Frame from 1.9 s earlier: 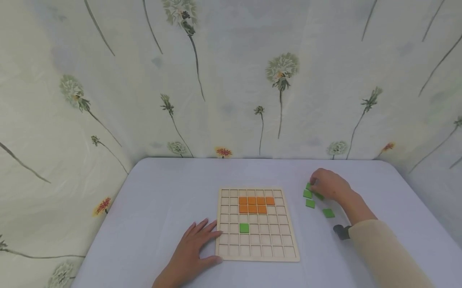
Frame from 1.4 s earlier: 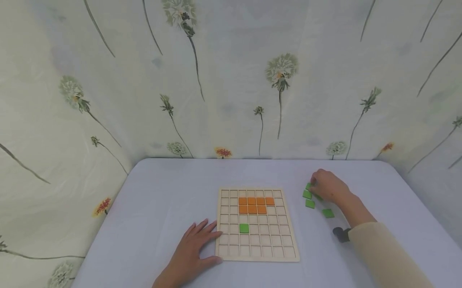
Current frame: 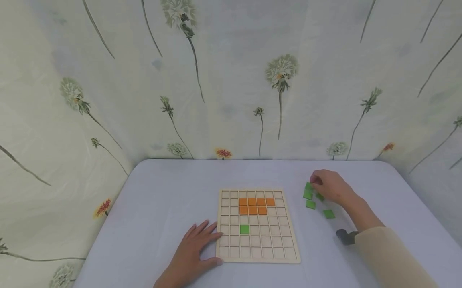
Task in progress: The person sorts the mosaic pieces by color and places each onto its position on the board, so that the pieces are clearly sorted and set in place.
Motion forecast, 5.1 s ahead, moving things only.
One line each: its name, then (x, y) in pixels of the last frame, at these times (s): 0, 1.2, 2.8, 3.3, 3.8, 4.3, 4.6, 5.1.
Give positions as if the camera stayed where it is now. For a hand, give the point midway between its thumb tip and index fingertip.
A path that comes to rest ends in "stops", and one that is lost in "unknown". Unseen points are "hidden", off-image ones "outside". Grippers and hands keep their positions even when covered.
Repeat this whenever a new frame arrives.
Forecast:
green square tile: (309, 187) (280, 204) (254, 230) stops
right hand: (317, 183) (288, 200) (264, 223) (263, 225) (264, 227) (267, 233) (271, 233) (289, 221)

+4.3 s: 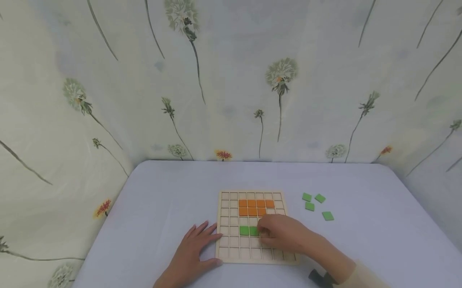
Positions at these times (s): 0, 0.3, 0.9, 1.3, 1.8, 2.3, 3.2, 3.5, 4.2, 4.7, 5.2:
right hand: (267, 234) (271, 234) (289, 223) (303, 213) (311, 205) (313, 204) (314, 205) (314, 205) (313, 206) (314, 206) (309, 205)

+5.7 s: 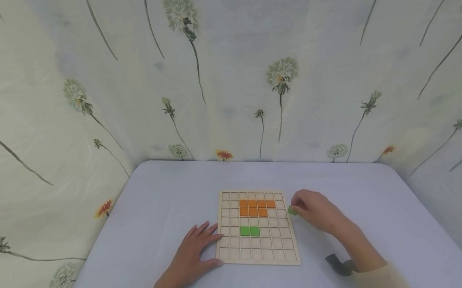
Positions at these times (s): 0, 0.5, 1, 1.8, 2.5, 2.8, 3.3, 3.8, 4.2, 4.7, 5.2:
green square tile: (292, 210) (278, 219) (266, 225) (265, 232) stops
right hand: (297, 208) (283, 214) (272, 220) (272, 224) (272, 226) (273, 225) (276, 219) (294, 214) (319, 214) (337, 212) (339, 214)

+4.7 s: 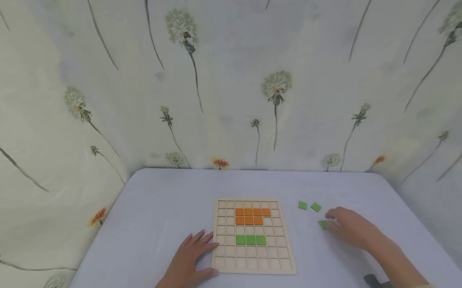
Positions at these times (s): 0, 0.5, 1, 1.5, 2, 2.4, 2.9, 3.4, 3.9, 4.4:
green square tile: (323, 225) (323, 225) (325, 225) (323, 226) (322, 229) (315, 234) (295, 233) (277, 237) (271, 239) (271, 240)
right hand: (331, 219) (333, 222) (330, 223) (329, 222) (328, 223) (320, 227) (302, 228) (285, 230) (279, 232) (279, 234)

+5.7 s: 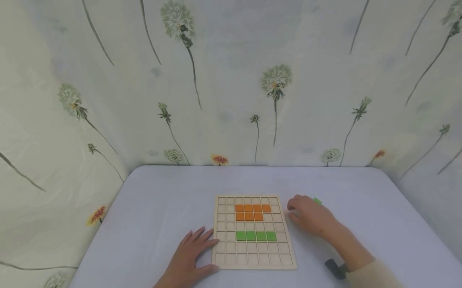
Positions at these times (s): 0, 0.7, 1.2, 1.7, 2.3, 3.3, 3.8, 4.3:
green square tile: (303, 201) (303, 201) (302, 199) (305, 203) (304, 211) (286, 212) (263, 225) (246, 239)
green square tile: (317, 201) hidden hidden (317, 214) hidden hidden (320, 220) (320, 220)
right hand: (296, 210) (310, 197) (310, 199) (314, 203) (312, 210) (296, 209) (274, 220) (258, 233)

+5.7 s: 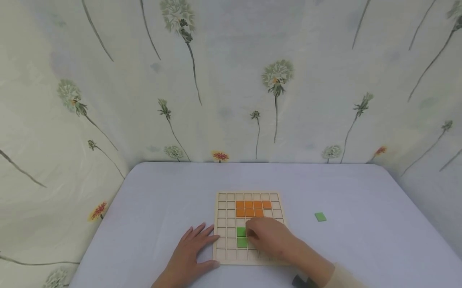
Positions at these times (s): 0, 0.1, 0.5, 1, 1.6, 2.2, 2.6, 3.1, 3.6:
right hand: (257, 234) (260, 232) (277, 219) (309, 209) (332, 212) (338, 215) (328, 213) (326, 214) (324, 214)

